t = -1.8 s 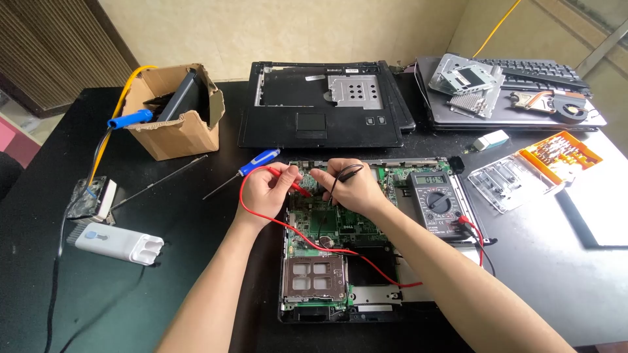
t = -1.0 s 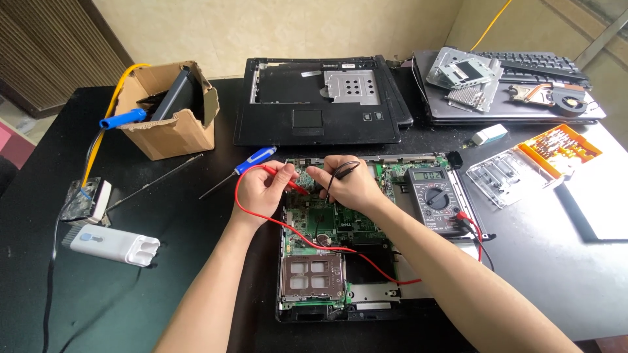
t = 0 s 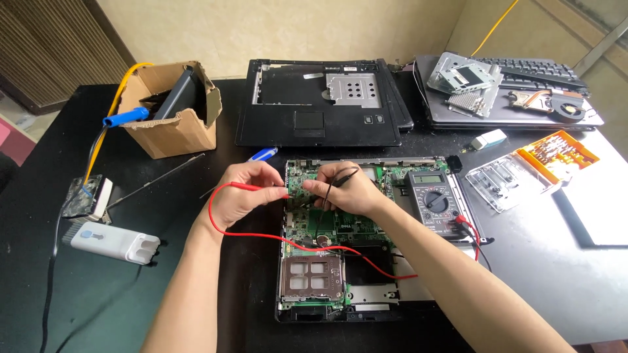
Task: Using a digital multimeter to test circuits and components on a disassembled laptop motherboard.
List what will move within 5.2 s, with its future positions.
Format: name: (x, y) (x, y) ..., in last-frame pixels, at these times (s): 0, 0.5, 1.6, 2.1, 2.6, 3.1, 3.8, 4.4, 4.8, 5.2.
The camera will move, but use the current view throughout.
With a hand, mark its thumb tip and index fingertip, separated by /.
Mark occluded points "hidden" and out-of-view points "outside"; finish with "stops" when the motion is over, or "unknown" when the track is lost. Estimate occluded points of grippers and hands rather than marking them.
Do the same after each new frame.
red multimeter probe: (265, 192) (281, 199) stops
left hand: (286, 191)/(282, 184) (290, 199)/(290, 192) (288, 198)/(297, 193) stops

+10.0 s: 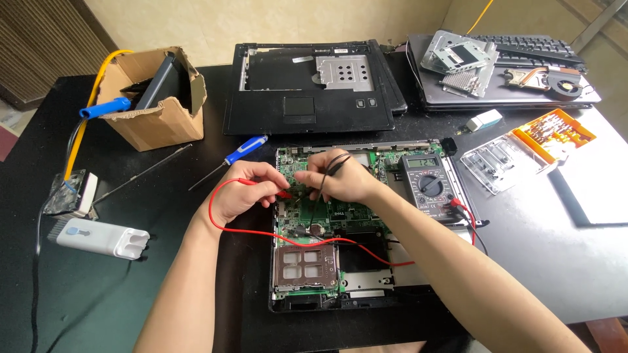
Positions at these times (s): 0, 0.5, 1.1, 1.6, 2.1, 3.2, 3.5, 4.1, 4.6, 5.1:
red multimeter probe: (267, 189) (267, 190) (275, 196) (281, 206) (294, 192) (302, 202) stops
black multimeter probe: (322, 178) (321, 180) (359, 179) (354, 195) stops
left hand: (279, 189)/(288, 182) (279, 190)/(288, 183) (281, 208)/(283, 191) (291, 211)/(294, 200) (306, 198)/(303, 193) (316, 205)/(312, 202) (317, 205)/(313, 202) (315, 204)/(312, 201) stops
right hand: (297, 174)/(311, 185) (295, 177)/(312, 189) (360, 152)/(360, 171) (333, 212)/(335, 203) (338, 217)/(339, 211) stops

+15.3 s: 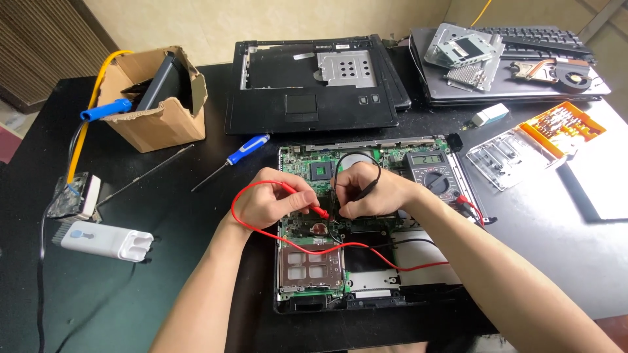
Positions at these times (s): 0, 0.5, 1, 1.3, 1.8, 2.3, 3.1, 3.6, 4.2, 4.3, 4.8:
red multimeter probe: (305, 200) (309, 200) (309, 201) (311, 202) (322, 207) (326, 211) (331, 209) stops
black multimeter probe: (360, 194) (360, 194) (361, 195) (374, 183) (378, 190) stops
left hand: (319, 194)/(320, 203) (325, 196)/(322, 206) (325, 197)/(322, 207) (324, 196)/(321, 206) (333, 204)/(335, 208) (337, 213)/(340, 215) (338, 206)/(343, 208) stops
right hand: (341, 213)/(344, 210) (341, 212)/(344, 209) (341, 213)/(343, 210) (347, 201)/(348, 196) (361, 215)/(364, 212) stops

